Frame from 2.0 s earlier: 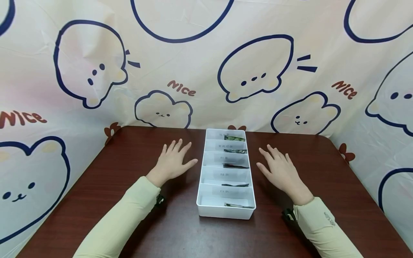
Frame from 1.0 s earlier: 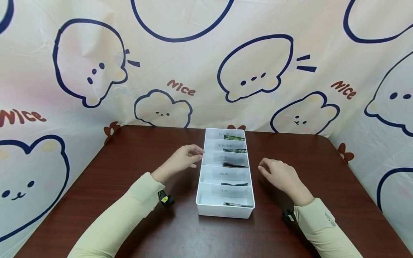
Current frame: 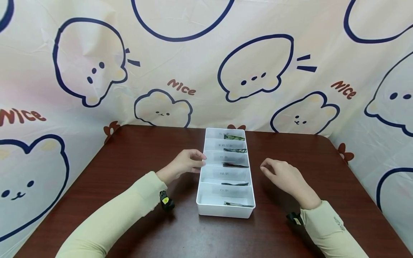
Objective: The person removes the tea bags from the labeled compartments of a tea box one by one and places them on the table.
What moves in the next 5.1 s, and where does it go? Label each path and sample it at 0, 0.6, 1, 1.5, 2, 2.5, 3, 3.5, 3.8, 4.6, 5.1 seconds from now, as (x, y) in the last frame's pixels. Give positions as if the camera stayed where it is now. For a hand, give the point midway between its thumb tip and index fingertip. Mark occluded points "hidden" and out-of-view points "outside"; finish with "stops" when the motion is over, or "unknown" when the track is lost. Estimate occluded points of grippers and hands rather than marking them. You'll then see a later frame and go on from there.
white and black tea bag: (238, 205) (238, 205) (238, 205) (238, 205) (238, 205) (237, 204) (252, 174) (267, 126) (267, 125) (257, 150) (257, 153)
right hand: (258, 169) (250, 178) (249, 195) (246, 207) (246, 209) (247, 205) (260, 162) (275, 112) (272, 114) (258, 140) (258, 145)

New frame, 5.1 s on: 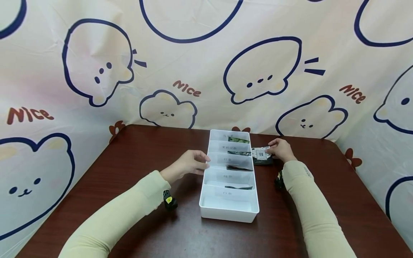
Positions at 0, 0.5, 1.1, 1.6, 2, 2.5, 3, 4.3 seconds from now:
right hand: (263, 148) (264, 150) (263, 150) (262, 137) (264, 126) (254, 150) (246, 182) (249, 171)

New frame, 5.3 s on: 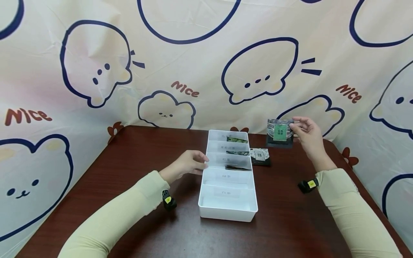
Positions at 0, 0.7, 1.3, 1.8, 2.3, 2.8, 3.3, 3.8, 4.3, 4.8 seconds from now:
green and black tea bag: (280, 133) (287, 144) (284, 155) (283, 157) stops
right hand: (287, 121) (290, 134) (286, 145) (285, 149) (285, 151) (286, 151) (281, 140) (265, 130) (250, 154) (245, 167)

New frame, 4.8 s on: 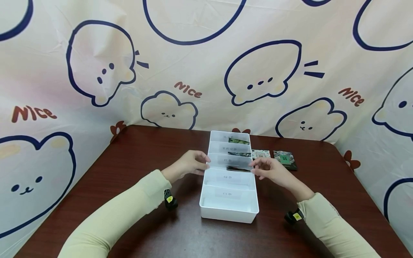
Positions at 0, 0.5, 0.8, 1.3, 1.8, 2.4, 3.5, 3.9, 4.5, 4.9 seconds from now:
red and black tea bag: (239, 169) (239, 169) (239, 170) (237, 170) (238, 169) (245, 156) (301, 144) (313, 156) (311, 163) (310, 164)
right hand: (247, 168) (244, 172) (244, 172) (245, 173) (246, 169) (253, 147) (304, 133) (313, 145) (312, 151) (310, 153)

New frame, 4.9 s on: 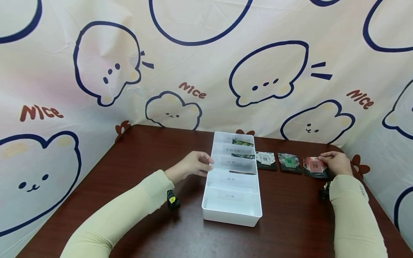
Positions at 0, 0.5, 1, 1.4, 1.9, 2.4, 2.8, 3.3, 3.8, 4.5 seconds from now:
right hand: (316, 156) (315, 159) (316, 159) (316, 159) (318, 157) (313, 136) (304, 123) (275, 135) (250, 163) (247, 175)

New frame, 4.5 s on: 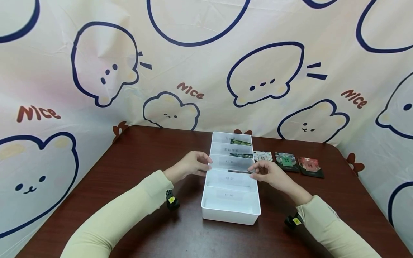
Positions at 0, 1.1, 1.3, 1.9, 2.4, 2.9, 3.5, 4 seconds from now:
red and black tea bag: (241, 171) (240, 171) (241, 169) (249, 161) (268, 154) (276, 159) (271, 172) (268, 179)
right hand: (245, 174) (246, 171) (247, 168) (256, 150) (278, 140) (282, 147) (274, 159) (269, 167)

